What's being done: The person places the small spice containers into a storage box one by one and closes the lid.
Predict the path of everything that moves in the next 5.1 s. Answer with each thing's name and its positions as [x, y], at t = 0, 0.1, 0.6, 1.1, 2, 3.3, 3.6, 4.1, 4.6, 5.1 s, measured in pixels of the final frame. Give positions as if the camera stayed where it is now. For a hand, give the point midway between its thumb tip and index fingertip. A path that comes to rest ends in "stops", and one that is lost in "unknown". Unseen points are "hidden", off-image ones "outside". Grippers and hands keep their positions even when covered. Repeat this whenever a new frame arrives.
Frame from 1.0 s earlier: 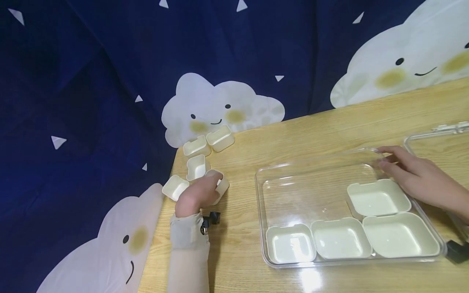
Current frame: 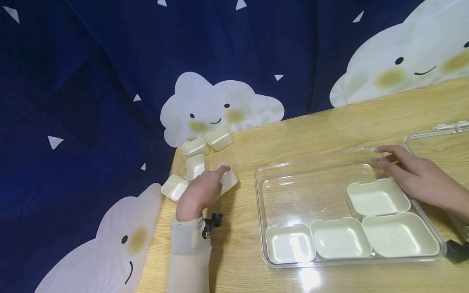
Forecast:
small cream spice container: [225, 178] [226, 177] [230, 173] [234, 168] [247, 164] [276, 163] [284, 162] [300, 162] [308, 168] [320, 179]
left hand: [227, 175] [228, 174] [234, 171] [239, 169] [250, 167] [278, 170] [287, 169] [301, 169] [314, 175] [324, 187]

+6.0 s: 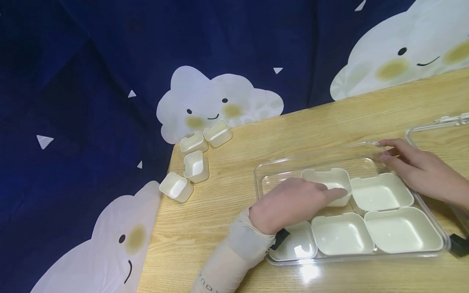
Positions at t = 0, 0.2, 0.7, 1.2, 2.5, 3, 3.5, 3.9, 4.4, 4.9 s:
small cream spice container: [327, 187] [327, 189] [327, 192] [329, 195] [331, 198] stops
left hand: [329, 198] [327, 199] [329, 206] [334, 211] [341, 217] [341, 217] [347, 217] [344, 220] stops

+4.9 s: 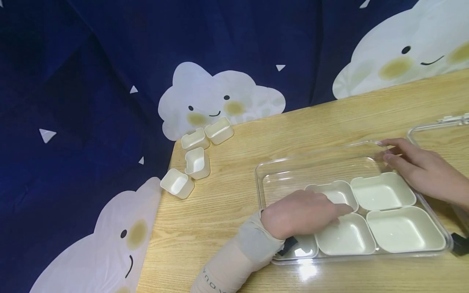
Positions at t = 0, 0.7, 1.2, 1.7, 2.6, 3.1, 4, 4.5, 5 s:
left hand: [346, 218] [344, 214] [333, 199] [322, 189] [288, 162] [262, 149] [237, 146] [229, 147] [222, 148]

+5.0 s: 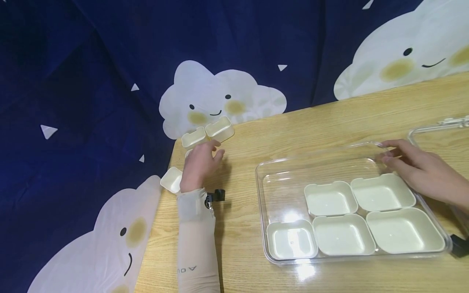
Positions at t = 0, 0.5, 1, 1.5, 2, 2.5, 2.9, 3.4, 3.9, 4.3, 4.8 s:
small cream spice container: [193, 159] [193, 159] [193, 159] [193, 159] [198, 159] [200, 159] [200, 160] [201, 160] [202, 159] [205, 158] [209, 156]
left hand: [223, 147] [215, 146] [210, 150] [215, 160] [212, 159] [210, 160] [210, 160] [211, 160] [211, 159] [213, 159] [215, 155]

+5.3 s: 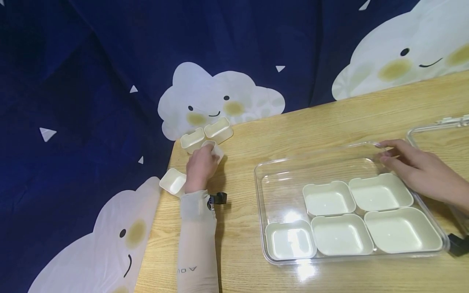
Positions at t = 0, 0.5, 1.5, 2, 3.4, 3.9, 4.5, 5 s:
small cream spice container: [210, 155] [215, 152] [224, 150] [231, 148] [250, 156] [259, 161] [266, 165] [273, 170]
left hand: [218, 154] [223, 152] [232, 152] [238, 151] [260, 167] [268, 172] [277, 177] [281, 184]

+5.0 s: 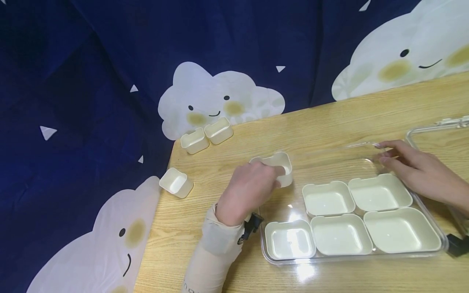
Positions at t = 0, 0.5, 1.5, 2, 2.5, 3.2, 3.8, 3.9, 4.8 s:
small cream spice container: [273, 170] [277, 176] [278, 183] [279, 186] [280, 189] [282, 193] [283, 197] [283, 197] [284, 201]
left hand: [281, 184] [284, 188] [284, 195] [283, 197] [283, 201] [283, 207] [286, 212] [287, 213] [284, 219]

